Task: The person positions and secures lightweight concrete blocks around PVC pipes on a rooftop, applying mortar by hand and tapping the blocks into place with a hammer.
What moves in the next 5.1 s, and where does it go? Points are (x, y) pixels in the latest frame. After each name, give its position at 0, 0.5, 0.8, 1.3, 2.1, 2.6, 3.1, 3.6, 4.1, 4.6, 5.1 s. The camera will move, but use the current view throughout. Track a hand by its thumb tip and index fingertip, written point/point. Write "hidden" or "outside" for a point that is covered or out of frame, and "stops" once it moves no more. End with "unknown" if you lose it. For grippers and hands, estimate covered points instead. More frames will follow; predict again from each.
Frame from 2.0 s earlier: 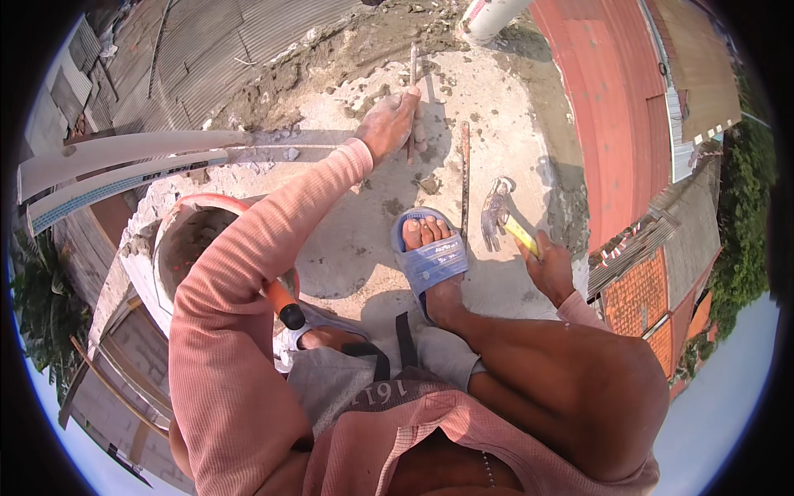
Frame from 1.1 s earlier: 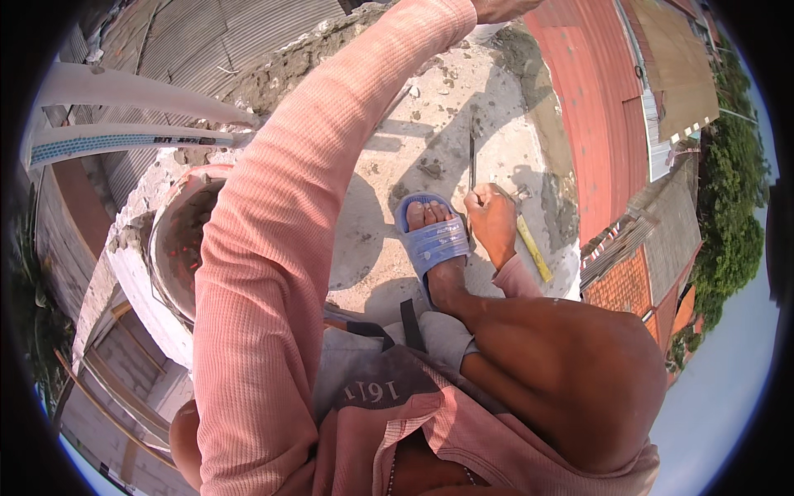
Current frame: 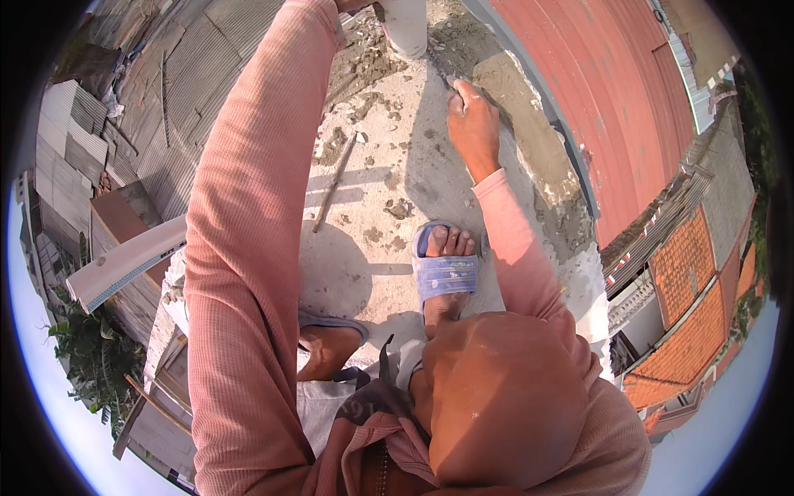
orange hacksaw blade: (444, 77) (452, 87) hidden hidden hidden (426, 78) (413, 89) (412, 79) (431, 78) (449, 78) (394, 42)
short white PVC pipe piece: (404, 22) (427, 32) (471, 14) (471, 31) (498, 5) (432, 35) (428, 38) (426, 46) (398, 39) (371, 35) (319, 42)
left hand: outside outside outside outside outside outside outside outside outside outside outside/(291, 4)
right hand: (454, 97)/(459, 83) (463, 110)/(471, 89) (452, 103)/(448, 94) (436, 94)/(434, 97) (434, 96)/(437, 107) (429, 81)/(429, 97) (413, 104)/(416, 121) (412, 93)/(408, 101) (408, 74)/(398, 94) (454, 104)/(456, 102) (399, 113)/(404, 80)

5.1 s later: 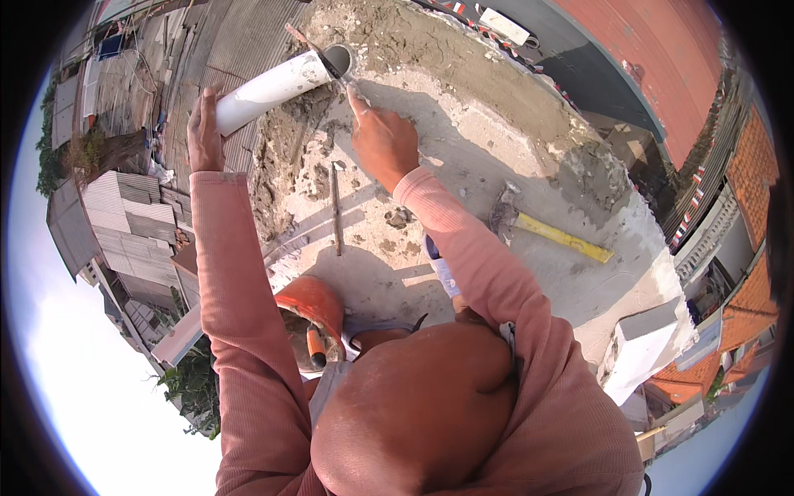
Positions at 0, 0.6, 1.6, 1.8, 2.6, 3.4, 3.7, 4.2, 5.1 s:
orange hacksaw blade: (325, 61) (322, 64) (321, 70) (327, 80) (322, 67) (321, 43) (312, 45) (314, 41) (306, 40)
short white PVC pipe piece: (273, 89) (262, 94) (261, 96) (260, 97) (265, 94) (267, 86) (259, 93) stops
left hand: (206, 89)/(221, 82) (196, 98)/(214, 102) (196, 99)/(214, 99) (195, 98)/(212, 101) (199, 95)/(208, 102) (209, 100)/(221, 98) (201, 111)/(213, 109) (205, 110)/(218, 109) (202, 115)/(218, 117)
right hand: (362, 126)/(353, 91) (350, 133)/(345, 100) (341, 144)/(341, 100) (349, 159)/(345, 114) (337, 143)/(340, 107) (332, 125)/(335, 83) (327, 127)/(333, 85) (320, 113)/(328, 72) (314, 116)/(322, 82)

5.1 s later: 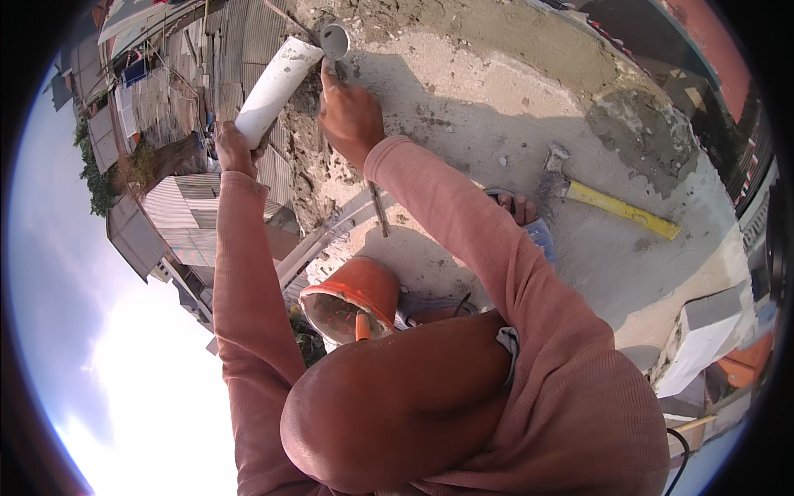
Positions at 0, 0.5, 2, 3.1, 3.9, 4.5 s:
orange hacksaw blade: (301, 30) (309, 30) (332, 59) (333, 63) (355, 59) (386, 23)
short white PVC pipe piece: (278, 91) (283, 91) (285, 85) (282, 93) (294, 105) (383, 242)
left hand: (227, 122)/(245, 119) (238, 126)/(259, 123) (252, 128)/(272, 122) (303, 89)/(302, 94) (279, 113)/(310, 109) (400, 278)/(371, 243)
right hand: (332, 101)/(332, 67) (338, 109)/(337, 63) (333, 107)/(334, 68) (350, 127)/(344, 91) (419, 105)/(413, 87) (415, 68)/(420, 66)

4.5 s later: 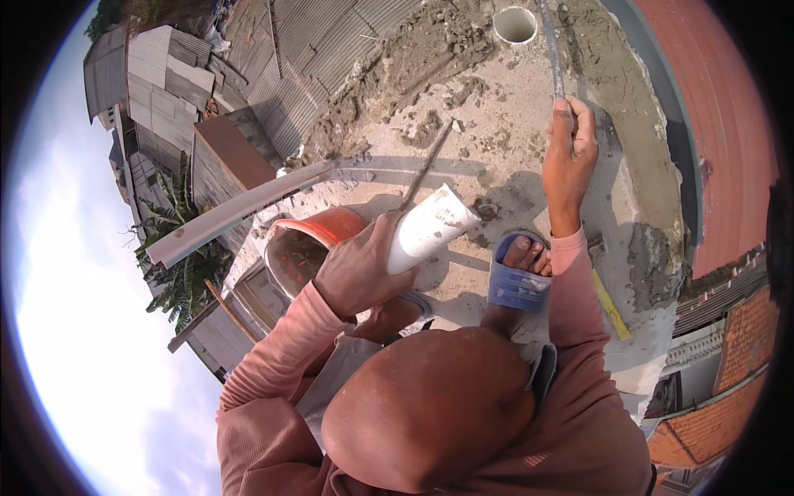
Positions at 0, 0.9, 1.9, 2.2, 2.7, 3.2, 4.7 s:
orange hacksaw blade: (552, 50) (428, 242) stops
short white PVC pipe piece: (426, 231) (418, 314) (394, 291) stops
large white concrete block: hidden (272, 284) (272, 284) (272, 284) (272, 284) (272, 284) (314, 257)
left hand: (412, 268)/(394, 219) (415, 322)/(415, 304) (393, 348)/(394, 329) (398, 345)/(397, 335) (397, 346)/(399, 334) (398, 352)/(405, 346) (274, 268)/(288, 263)
right hand: (557, 109)/(554, 106) (492, 211)/(498, 191) outside (560, 55)/(560, 45) (583, 5)/outside (532, 141)/(549, 121) (502, 200)/(522, 183)

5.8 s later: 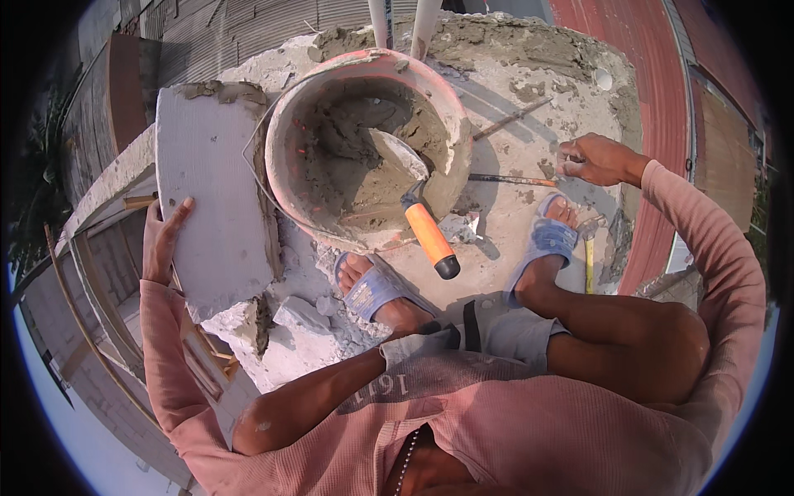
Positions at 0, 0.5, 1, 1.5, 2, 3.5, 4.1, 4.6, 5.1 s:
large white concrete block: (213, 192) (93, 80) outside (598, 31) (586, 33) (568, 32) (570, 42) (583, 44) (562, 36)
right hand: (560, 167)/(561, 154) (605, 141)/(603, 136) (662, 71)/(651, 69) (692, 93)/(681, 88) (694, 78)/(682, 71) (677, 51)/(664, 41) (683, 58)/(671, 48) (679, 57)/(667, 46) (674, 46)/(661, 35)

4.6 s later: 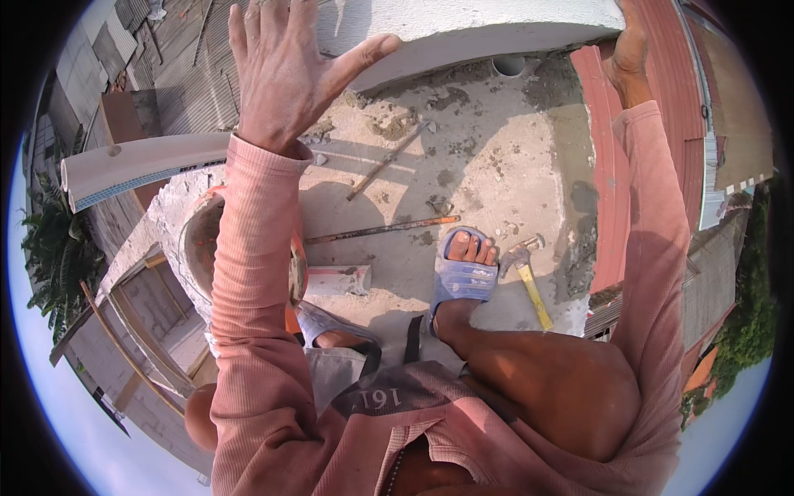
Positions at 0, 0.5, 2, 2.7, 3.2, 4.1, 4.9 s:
yellow-handled hammer: (531, 288) (531, 288) (531, 288) (531, 288) (531, 275) (562, 20) outside
large white concrete block: (465, 27) (437, 31) (362, 51) (344, 82) (375, 47) (371, 41) (359, 46)
left hand: (378, 30)/outside (349, 43)/outside (293, 96)/(274, 19) (297, 96)/(275, 19) (364, 73)/outside (364, 66)/outside (371, 65)/outside
right hand: outside outside outside (561, 96)/(557, 101) (534, 292)/(544, 283) (574, 39)/(578, 28) (566, 3)/outside

